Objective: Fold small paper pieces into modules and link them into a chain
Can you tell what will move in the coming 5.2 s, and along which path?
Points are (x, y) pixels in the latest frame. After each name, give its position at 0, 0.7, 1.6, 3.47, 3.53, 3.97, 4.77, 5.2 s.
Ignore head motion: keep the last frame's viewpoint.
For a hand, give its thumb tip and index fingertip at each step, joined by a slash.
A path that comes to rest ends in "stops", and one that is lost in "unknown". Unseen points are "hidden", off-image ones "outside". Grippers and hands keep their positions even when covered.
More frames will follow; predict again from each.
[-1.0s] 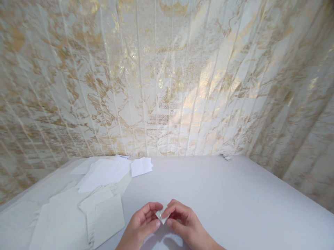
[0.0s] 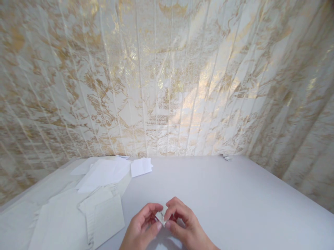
small folded paper module: (162, 217) (161, 217) (163, 216) (166, 219) (166, 219) (169, 220) (162, 227) (163, 228)
left hand: (162, 220)/(162, 211) (160, 219)/(161, 209) (163, 220)/(159, 221) unknown
right hand: (164, 224)/(167, 226) (165, 223)/(162, 224) (166, 216)/(168, 220) (168, 213)/(170, 218) (167, 215)/(169, 217) (170, 218)/(172, 222) (163, 244)/(162, 236) (164, 225)/(170, 227)

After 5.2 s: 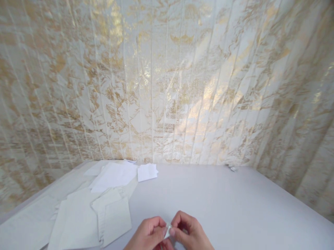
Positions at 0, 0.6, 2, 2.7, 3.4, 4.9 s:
small folded paper module: (168, 232) (169, 230) (170, 223) (172, 217) (170, 216) (173, 223)
left hand: (170, 223)/(167, 235) (170, 225)/(168, 237) (170, 217)/(170, 233) (171, 212)/(168, 228) (172, 217)/(169, 221) (176, 226)/(172, 233)
right hand: (169, 229)/(174, 233) (170, 226)/(174, 229) (172, 221)/(170, 216) (175, 212)/(173, 216) (170, 221)/(168, 215) (173, 215)/(176, 224)

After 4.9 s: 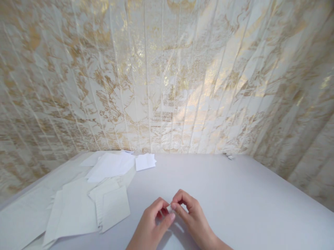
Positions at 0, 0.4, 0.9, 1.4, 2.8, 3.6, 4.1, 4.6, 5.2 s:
left hand: (173, 211)/(170, 218) (171, 216)/(165, 225) (167, 222)/(171, 214) (169, 206)/(167, 207) (170, 203)/(172, 207) (170, 203)/(170, 213) (174, 210)/(170, 218) (166, 209)/(166, 204) (165, 211)/(165, 210)
right hand: (171, 202)/(174, 210) (169, 206)/(174, 217) (172, 201)/(176, 198) (169, 208)/(170, 206) (174, 209)/(174, 209) (169, 205)/(173, 211) (168, 207)/(172, 211) (171, 204)/(170, 206) (174, 209)/(169, 210)

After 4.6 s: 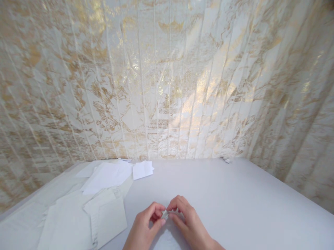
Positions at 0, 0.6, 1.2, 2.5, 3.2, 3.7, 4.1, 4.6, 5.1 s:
left hand: (164, 219)/(165, 214) (163, 221)/(163, 220) (162, 208)/(160, 215) (163, 214)/(162, 221) (166, 214)/(165, 229) (164, 212)/(163, 220) (164, 216)/(165, 218) (155, 227)/(163, 219) (157, 219)/(163, 216)
right hand: (170, 214)/(168, 215) (173, 219)/(168, 220) (171, 214)/(172, 216) (169, 214)/(169, 217) (169, 214)/(171, 223) (172, 212)/(169, 208) (171, 214)/(167, 212) (175, 223)/(165, 214) (176, 225)/(165, 211)

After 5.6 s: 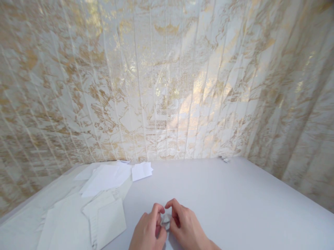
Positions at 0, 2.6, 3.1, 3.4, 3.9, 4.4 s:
small folded paper module: (165, 221) (160, 226) (160, 226) (158, 223) (162, 222) (163, 219)
left hand: (156, 228)/(163, 218) (149, 229)/(158, 224) unknown
right hand: (177, 224)/(166, 212) (166, 223)/(166, 227) (161, 224)/(166, 226) (160, 225)/(164, 227) (166, 226)/(163, 224) (169, 224)/(164, 227)

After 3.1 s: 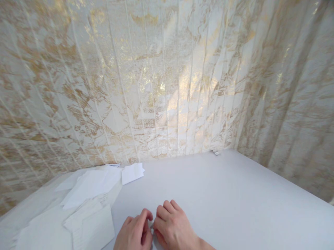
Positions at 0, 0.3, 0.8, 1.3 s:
small folded paper module: (152, 228) (150, 226) (155, 223) (155, 221)
right hand: (153, 226)/(157, 228) (153, 228)/(156, 229) (159, 228)/(155, 226) (161, 225)/(156, 229)

